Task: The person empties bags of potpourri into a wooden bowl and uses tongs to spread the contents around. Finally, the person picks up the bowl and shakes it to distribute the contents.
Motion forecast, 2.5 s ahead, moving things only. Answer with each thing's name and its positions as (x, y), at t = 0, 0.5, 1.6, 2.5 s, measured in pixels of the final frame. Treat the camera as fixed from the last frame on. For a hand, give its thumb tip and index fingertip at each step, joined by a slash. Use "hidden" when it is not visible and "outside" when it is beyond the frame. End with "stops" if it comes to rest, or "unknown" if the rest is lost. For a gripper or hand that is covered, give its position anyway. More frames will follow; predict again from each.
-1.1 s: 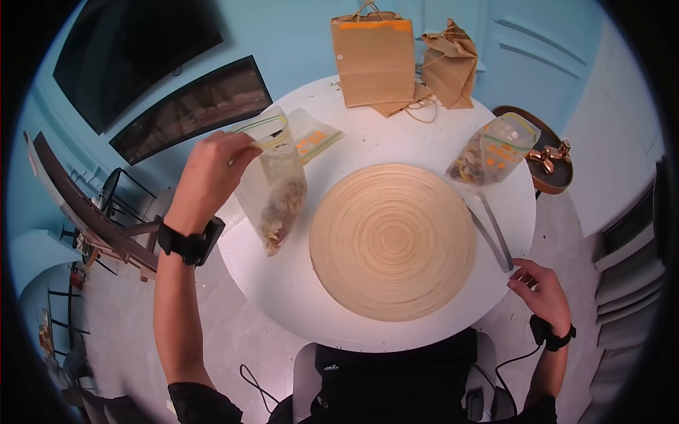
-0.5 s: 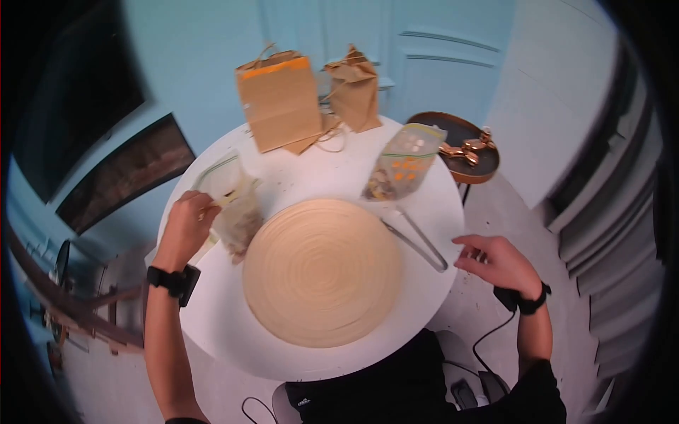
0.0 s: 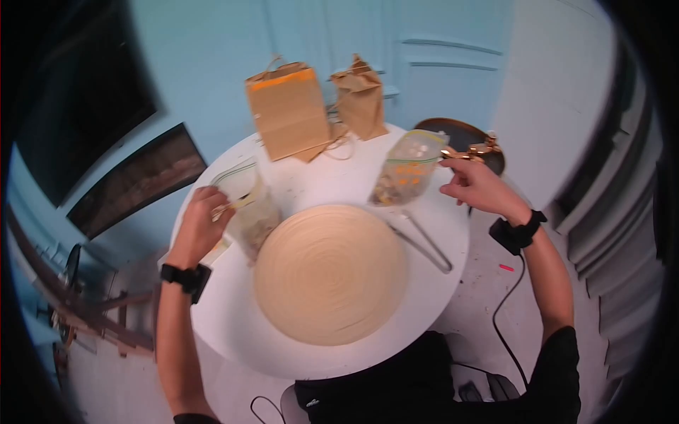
orange-dotted zip bag of potpourri: (407, 170) (399, 160) (287, 224) (319, 280)
left hand: (229, 213)/(226, 205) (230, 274)/(215, 236) (299, 284)/(277, 243) (326, 347)/(321, 316)
right hand: (445, 191)/(441, 167) (404, 139)/(413, 143) (313, 190)/(318, 150) (366, 355)/(370, 284)

